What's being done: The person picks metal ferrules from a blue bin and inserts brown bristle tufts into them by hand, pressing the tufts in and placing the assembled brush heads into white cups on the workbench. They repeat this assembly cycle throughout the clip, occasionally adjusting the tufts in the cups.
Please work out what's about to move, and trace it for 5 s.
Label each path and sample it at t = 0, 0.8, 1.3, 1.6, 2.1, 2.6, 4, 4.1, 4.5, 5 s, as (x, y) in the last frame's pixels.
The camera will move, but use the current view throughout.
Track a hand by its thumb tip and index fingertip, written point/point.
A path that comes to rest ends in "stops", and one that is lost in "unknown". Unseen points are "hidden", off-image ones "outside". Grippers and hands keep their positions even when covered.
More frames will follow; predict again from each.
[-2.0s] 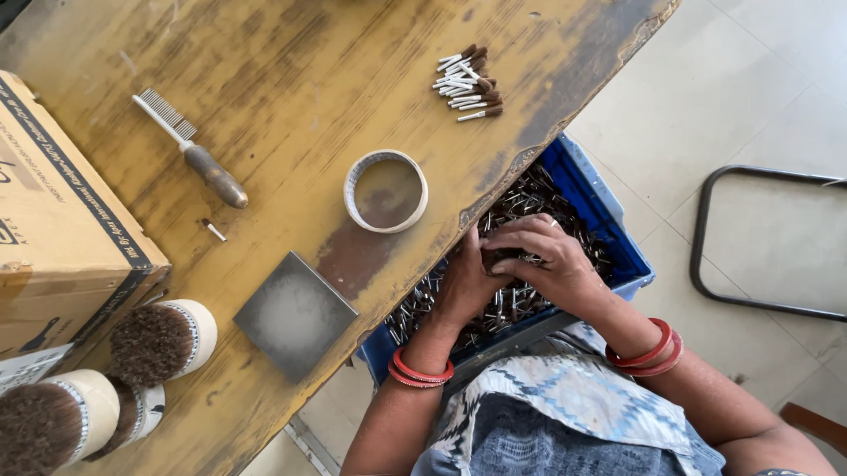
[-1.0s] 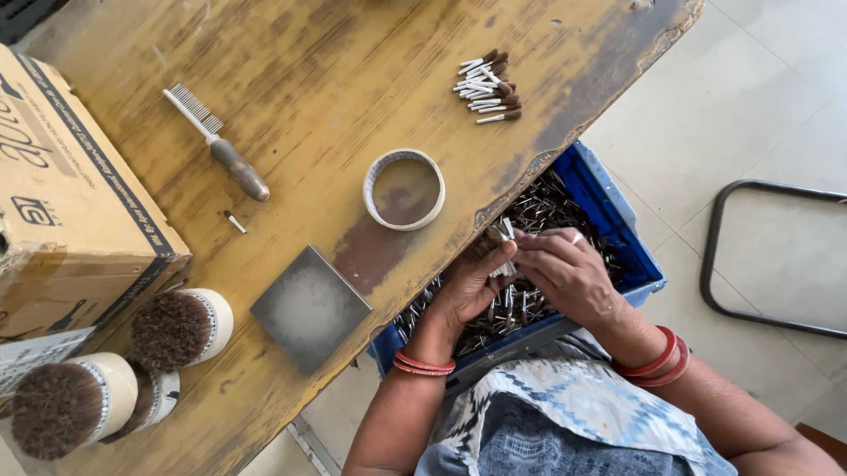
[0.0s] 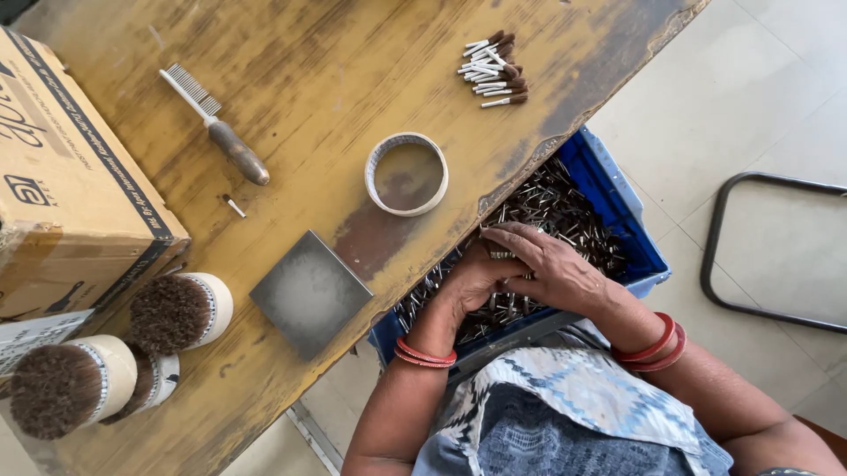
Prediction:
bundle of brown brush heads with metal ferrules: (496, 251) (495, 253) (492, 253) (494, 244) (502, 251) (500, 262) (515, 257) (518, 258) (508, 256) (496, 242)
left hand: (524, 268)/(525, 238) (498, 236)/(502, 224) (498, 235)/(492, 225) (501, 233)/(499, 224) (519, 255)/(519, 233) (524, 269)/(530, 242) (528, 262)/(500, 200) (527, 258)/(507, 197) (513, 255)/(502, 210) (518, 243)/(513, 228)
right hand: (502, 294)/(487, 229) (515, 263)/(507, 256) (517, 272)/(495, 260) (517, 260)/(509, 242) (527, 246)/(530, 233) (500, 292)/(483, 230) (513, 255)/(510, 241) (515, 248)/(513, 241) (507, 272)/(504, 236) (528, 273)/(526, 259)

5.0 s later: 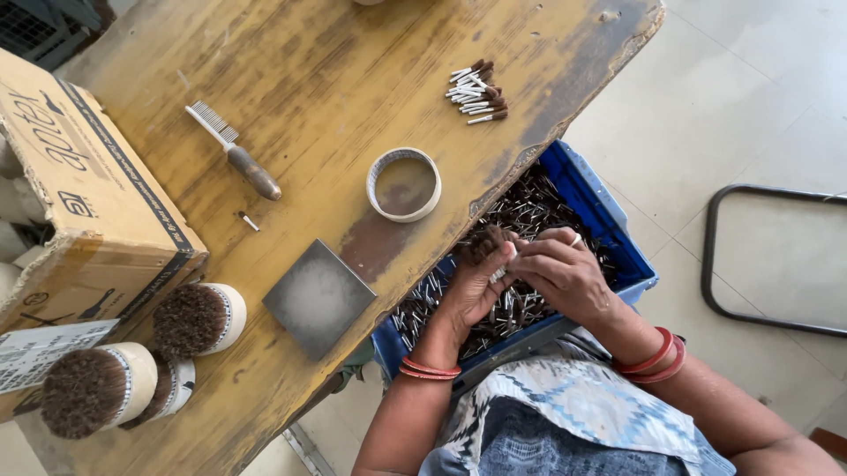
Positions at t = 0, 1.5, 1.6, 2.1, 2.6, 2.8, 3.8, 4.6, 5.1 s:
bundle of brown brush heads with metal ferrules: (490, 251) (502, 245) (503, 259) (513, 257) (551, 243) (527, 219) (388, 179) stops
bundle of brown brush heads with metal ferrules: hidden hidden hidden hidden hidden hidden hidden (500, 245) (533, 251)
left hand: (508, 248)/(504, 236) (528, 256)/(522, 244) (534, 270)/(534, 252) (531, 279)/(512, 231) (519, 281)/(510, 237) (531, 285)/(527, 248) (485, 265)/(475, 240) (499, 245)/(493, 234) (533, 273)/(519, 236)
right hand: (518, 274)/(514, 260) (517, 297)/(525, 215) (514, 295)/(510, 229) (510, 297)/(511, 225) (547, 204)/(539, 222) (514, 181)/(509, 200) (494, 289)/(478, 259) (501, 269)/(498, 227) (520, 263)/(524, 221)

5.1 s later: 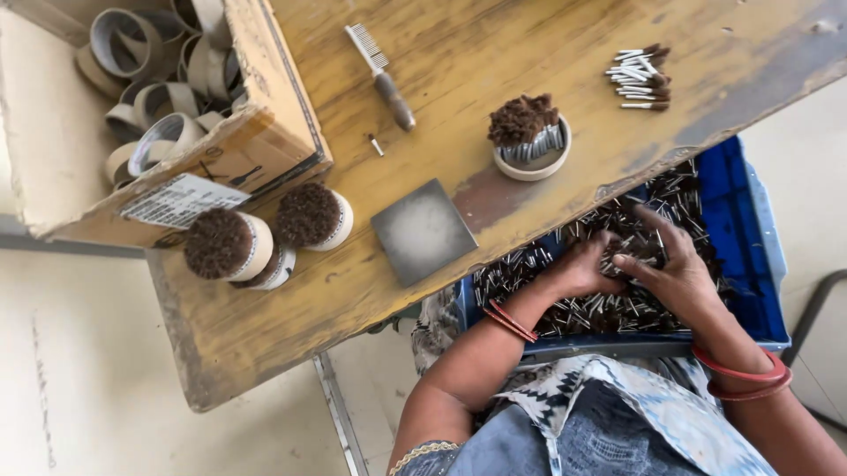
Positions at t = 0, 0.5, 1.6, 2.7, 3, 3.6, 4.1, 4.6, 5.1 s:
bundle of brown brush heads with metal ferrules: (627, 254) (573, 231) (582, 232) (581, 246) (582, 249) (572, 233) (581, 242) (568, 248) (604, 289)
blue plastic bin of brush heads: (622, 264) (622, 264) (622, 264) (622, 264) (622, 264) (622, 264) (622, 264) (622, 264) (606, 297)
left hand: (617, 277)/(613, 237) (590, 241)/(587, 225) (600, 246)/(603, 242) (595, 264)/(595, 237) (584, 235)/(593, 232) (591, 248)/(591, 234) (601, 265)/(596, 242) (588, 231)/(588, 231) (630, 295)/(630, 283)
right hand: (614, 259)/(633, 219) (602, 250)/(601, 233) (621, 247)/(612, 232) (595, 261)/(585, 245) (595, 267)/(589, 246) (611, 244)/(601, 230) (599, 254)/(596, 236) (581, 352)/(572, 311) (574, 376)/(581, 366)

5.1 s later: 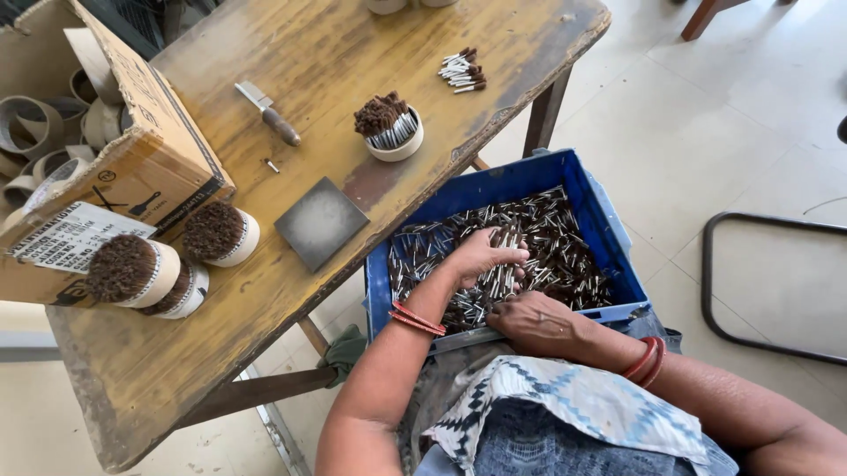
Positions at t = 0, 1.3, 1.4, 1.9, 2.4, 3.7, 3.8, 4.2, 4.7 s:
bundle of brown brush heads with metal ferrules: (504, 258) (470, 215) (460, 210) (467, 212) (476, 236) (466, 215) (465, 213) (475, 224) (470, 212)
blue plastic bin of brush heads: (503, 258) (481, 239) stops
left hand: (524, 254)/(523, 247) (473, 208)/(492, 213) (484, 216)/(492, 214) (490, 223)/(497, 221) (505, 249)/(509, 235) (492, 225)/(485, 219) (490, 222)/(486, 215) (498, 239)/(489, 223) (484, 217)/(493, 212)
right hand: (502, 338)/(505, 328) (471, 249)/(463, 225) (479, 237)/(473, 214) (502, 210)/(491, 201) (477, 265)/(458, 215) (485, 232)/(482, 219) (487, 228)/(485, 214) (481, 232)/(479, 214) (486, 235)/(484, 218)

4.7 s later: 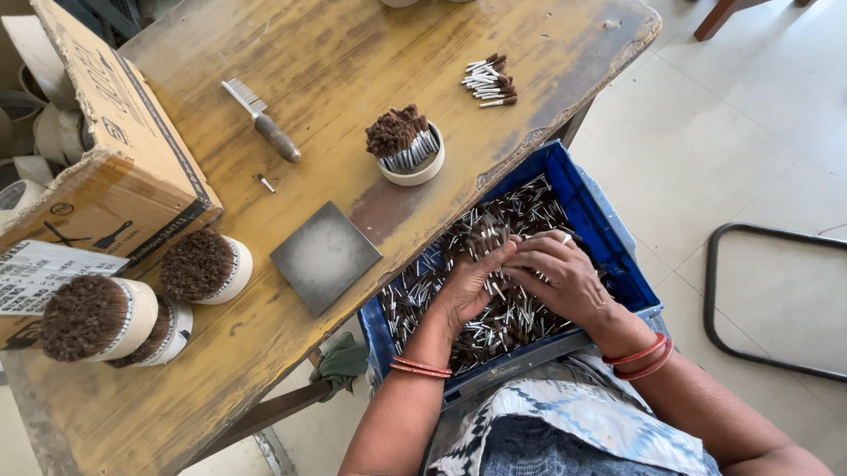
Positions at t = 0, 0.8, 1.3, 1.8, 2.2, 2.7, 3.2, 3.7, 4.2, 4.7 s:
bundle of brown brush heads with metal ferrules: (491, 246) (477, 260) (481, 256) (491, 262) (491, 261) (477, 256) (492, 262) (476, 259) (504, 265) (486, 253)
left hand: (506, 251)/(513, 243) (483, 241)/(491, 240) (499, 247)/(503, 245) (509, 266)/(507, 254) (515, 270)/(513, 257) (507, 259)/(509, 250) (508, 270)/(505, 252) (497, 249)/(504, 246) (510, 270)/(507, 252) (502, 239)/(507, 238)
right hand: (512, 276)/(511, 258) (507, 293)/(480, 275) (505, 290)/(496, 268) (503, 279)/(496, 251) (508, 275)/(499, 255) (518, 277)/(509, 264) (506, 276)/(498, 255) (505, 288)/(496, 270) (505, 275)/(501, 248) (517, 266)/(513, 252)

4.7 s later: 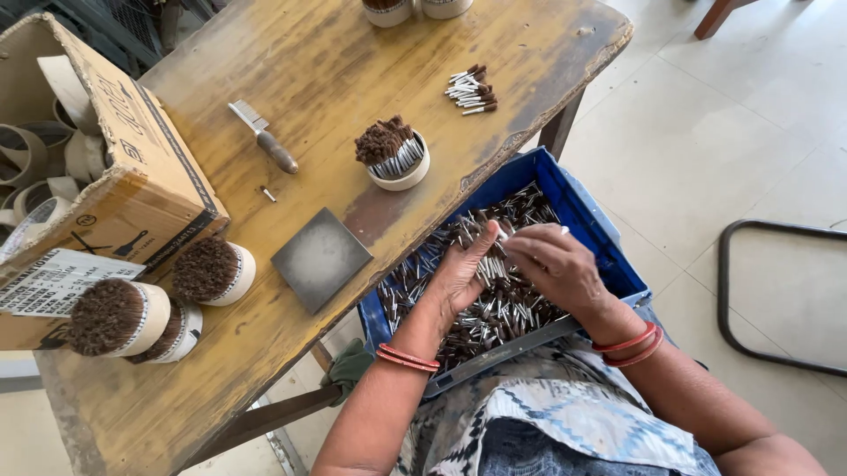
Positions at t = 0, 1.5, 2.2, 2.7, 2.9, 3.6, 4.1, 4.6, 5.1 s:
bundle of brown brush heads with metal ferrules: (483, 251) (492, 255) (490, 254) (486, 257) (478, 256) (490, 268) (495, 259) (482, 252) (507, 261)
left hand: (498, 237)/(503, 237) (504, 253)/(513, 245) (505, 268)/(503, 257) (505, 255)/(506, 248) (501, 252)/(501, 242) (519, 279)/(521, 258) (517, 268)/(517, 255) (509, 259)/(505, 245) (511, 270)/(486, 219)
right hand: (510, 262)/(505, 248) (517, 274)/(508, 262) (497, 279)/(490, 262) (514, 270)/(512, 256) (496, 289)/(495, 256) (496, 299)/(474, 245) (531, 242)/(522, 244) (506, 275)/(499, 264) (500, 270)/(499, 251)

